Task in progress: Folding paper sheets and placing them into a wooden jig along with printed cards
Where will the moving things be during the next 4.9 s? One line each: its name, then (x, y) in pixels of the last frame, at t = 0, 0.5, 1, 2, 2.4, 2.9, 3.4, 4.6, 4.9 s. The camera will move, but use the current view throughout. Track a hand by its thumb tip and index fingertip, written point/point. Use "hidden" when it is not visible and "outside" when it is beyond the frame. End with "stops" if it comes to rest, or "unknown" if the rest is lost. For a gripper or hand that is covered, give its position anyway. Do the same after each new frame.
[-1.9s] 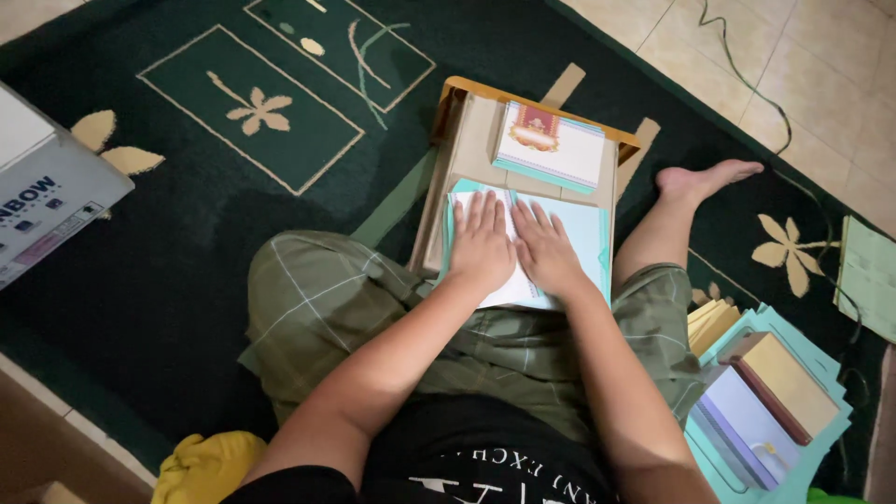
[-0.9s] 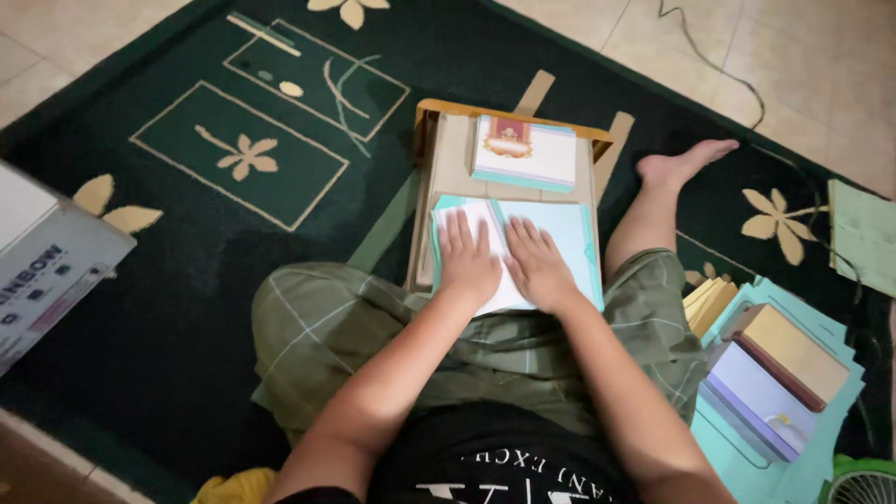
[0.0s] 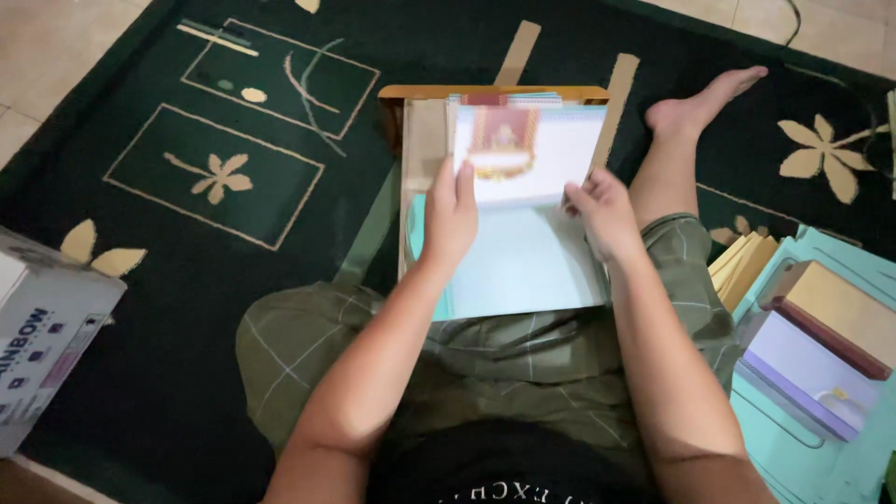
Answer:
turquoise and white invitation card: (526, 154) (512, 125) stops
turquoise and white invitation card: (518, 262) (518, 262) (518, 262) (531, 247) (527, 258) (499, 251) (477, 260) (472, 260) (484, 259)
left hand: (464, 173)/(466, 163) (494, 171)/(461, 123) (492, 164)/(461, 123) (515, 234)/(517, 224) (519, 239)/(520, 227) (499, 240)/(494, 233) (500, 237)/(493, 203) (489, 234)/(474, 199) (506, 255)/(530, 232)
right hand: (568, 187)/(569, 177) (558, 142)/(580, 121) (550, 163)/(571, 138) (535, 322)/(536, 268) (540, 322)/(530, 273) (583, 285)/(589, 253) (522, 270)/(510, 242) (505, 283)/(507, 238) (606, 227)/(588, 206)

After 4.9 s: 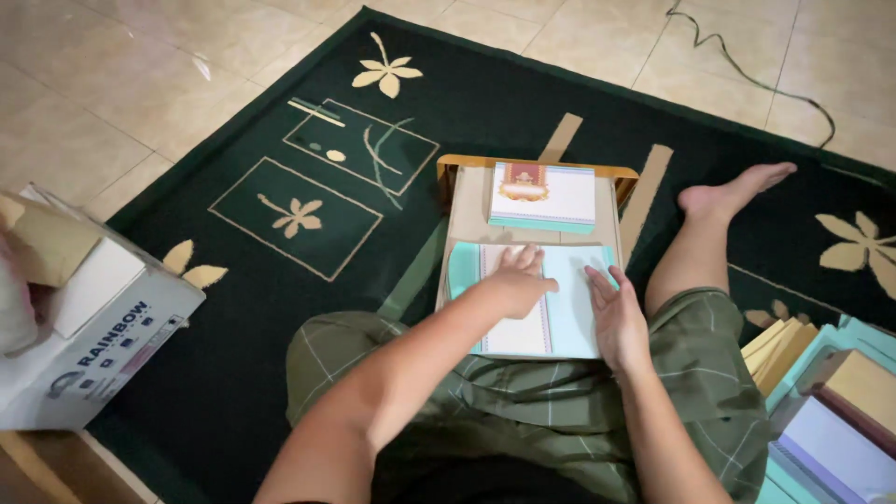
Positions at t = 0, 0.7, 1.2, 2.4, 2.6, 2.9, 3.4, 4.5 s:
left hand: (533, 301)/(558, 283) (500, 269)/(493, 255) (539, 298)/(546, 263) (525, 294)/(518, 263) (524, 292)/(518, 267) (537, 312)/(558, 305) (541, 315)/(552, 312) (523, 290)/(520, 262)
right hand: (626, 281)/(610, 263) (567, 311)/(575, 278) (555, 321)/(539, 307) (527, 294)/(527, 261) (535, 315)/(536, 281) (583, 289)/(568, 271) (585, 287)/(555, 286) (543, 312)/(543, 275)

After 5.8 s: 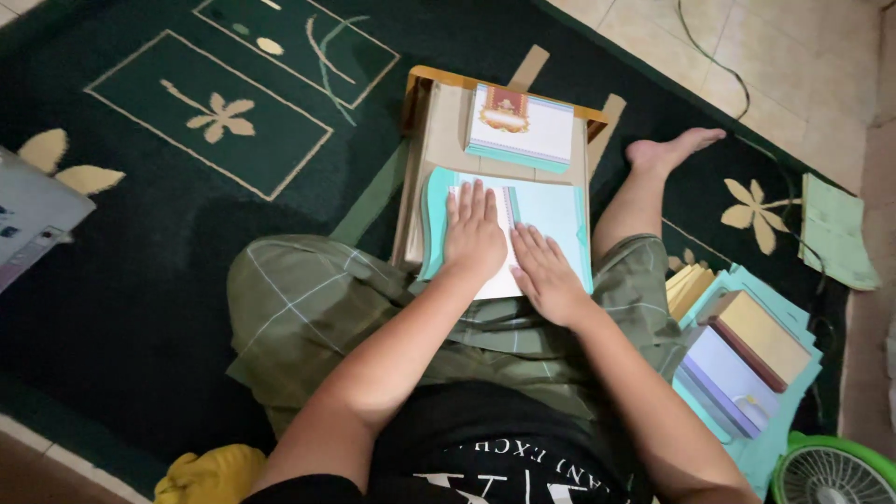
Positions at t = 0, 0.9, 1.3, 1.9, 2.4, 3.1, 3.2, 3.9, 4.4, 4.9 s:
turquoise and white invitation card: (487, 241) (495, 239) (550, 176) (531, 125) (539, 113) (542, 200) (541, 203) (524, 204) (512, 200) (540, 203)
stack of folded printed cards: (521, 129) (521, 129) (521, 129) (521, 129) (532, 118) (537, 192) (536, 195) (527, 198) (521, 196) (541, 198)
left hand: (495, 224)/(490, 192) (484, 291)/(501, 256) (489, 184)/(491, 177) (483, 138)/(479, 119) (487, 136)/(470, 107) (494, 196)/(464, 136) (497, 198)/(502, 156) (506, 204)/(491, 182) (495, 188)/(493, 174) (528, 209)/(509, 183)
right hand: (513, 272)/(512, 234) (527, 252)/(524, 225) (573, 209)/(574, 193) (558, 150)/(582, 142) (560, 120)/(566, 116) (572, 222)/(637, 186) (577, 223)/(584, 193) (529, 205)/(568, 152) (522, 207)/(528, 190) (530, 216)/(535, 201)

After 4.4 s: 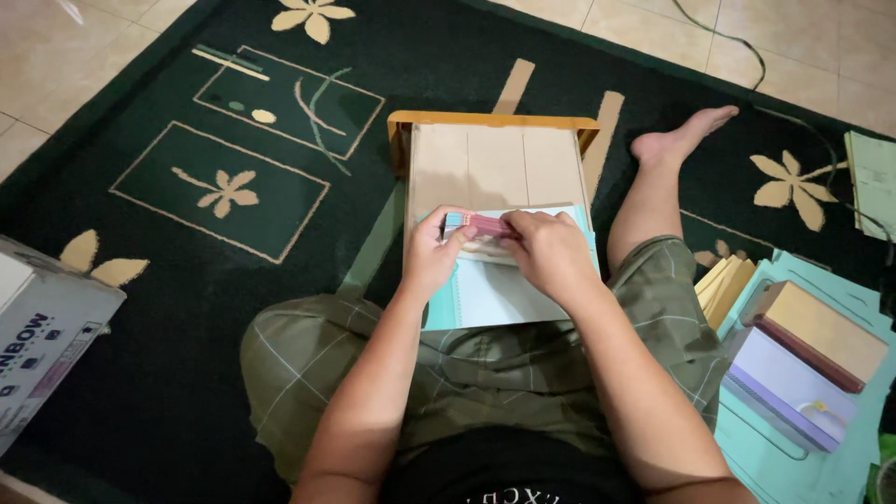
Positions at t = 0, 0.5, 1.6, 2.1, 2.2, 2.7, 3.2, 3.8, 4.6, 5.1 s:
turquoise and white invitation card: (490, 244) (520, 242) (507, 145) (497, 165) stops
turquoise and white invitation card: (498, 291) (498, 291) (498, 291) (498, 291) (498, 291) (498, 291) (510, 273) (507, 273) (475, 279) (478, 275)
stack of folded printed cards: (501, 235) (521, 234) (507, 147) (497, 168) stops
left hand: (475, 231)/(471, 216) (509, 248)/(488, 223) (470, 165)/(454, 163) (504, 428)/(504, 430) unknown
right hand: (505, 245)/(508, 228) (518, 251)/(521, 234) (545, 140)/(550, 139) (538, 168)/(557, 159) (553, 168)/(570, 160) (600, 280)/(606, 265) (569, 299)/(602, 275) (562, 311)/(559, 276) (524, 320)/(514, 297) (511, 289)/(511, 252)

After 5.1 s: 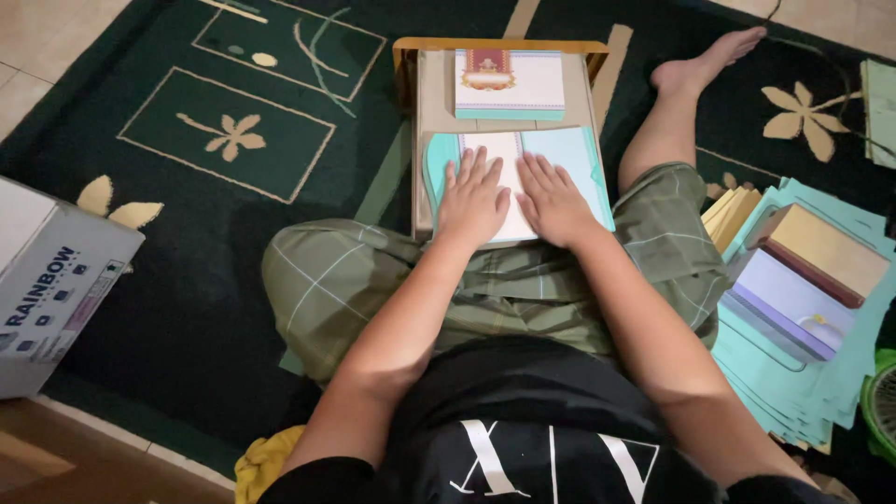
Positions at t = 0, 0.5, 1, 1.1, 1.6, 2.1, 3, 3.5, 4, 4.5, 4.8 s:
turquoise and white invitation card: (486, 188) (504, 189) (507, 185) (508, 185) (491, 186) (519, 145) (476, 191) (480, 190) (483, 189) (480, 191) (493, 187)
left hand: (509, 192)/(500, 162) (507, 194)/(498, 163) (504, 191)/(498, 161) (502, 190)/(498, 161) (495, 189)/(494, 159) (494, 165)/(493, 164) (494, 183)/(480, 144) (495, 195)/(488, 165) (493, 195)/(488, 164) (486, 190)/(481, 165) (500, 203)/(521, 192)
right hand: (519, 199)/(519, 164) (508, 171)/(511, 140) (502, 162)/(510, 134) (505, 174)/(514, 143) (524, 182)/(548, 159) (562, 155)/(579, 137) (500, 219)/(500, 202) (506, 183)/(491, 151) (506, 176)/(489, 149) (540, 209)/(528, 188) (554, 198)/(546, 182)

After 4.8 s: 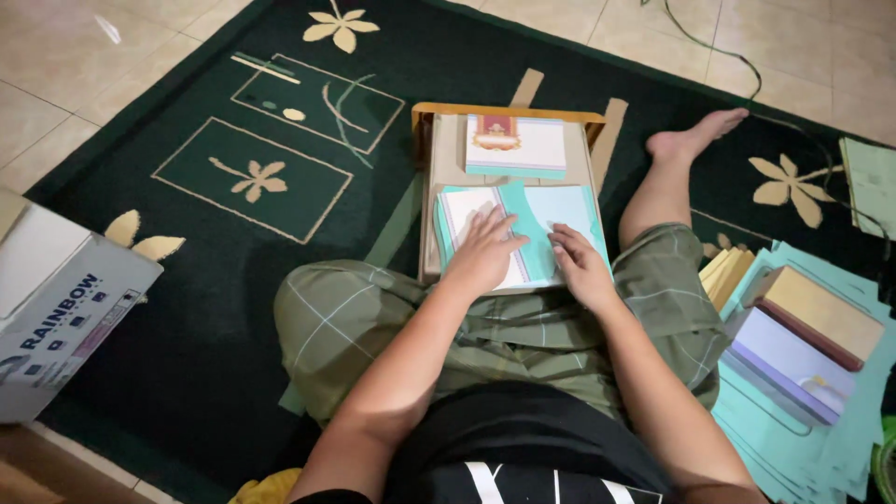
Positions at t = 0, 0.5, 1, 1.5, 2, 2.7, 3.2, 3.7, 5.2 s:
turquoise and white invitation card: (498, 237) (496, 237) (478, 239) (476, 241) (478, 241) (479, 239) (547, 209) (531, 154) (520, 143)
left hand: (504, 251)/(524, 242) (503, 252)/(522, 243) (499, 250)/(495, 210) (490, 240)/(464, 209) (489, 239)/(467, 209) (487, 283)/(493, 253) (488, 214)/(499, 201) (467, 215)/(461, 198) (534, 260)/(537, 245)
right hand: (555, 249)/(548, 235) (549, 247)/(546, 235) (519, 268)/(520, 257) (501, 238)/(493, 208) (489, 222)/(485, 194) (562, 228)/(531, 221) (560, 240)/(574, 205) (582, 186)/(586, 182) (594, 262)/(612, 241)

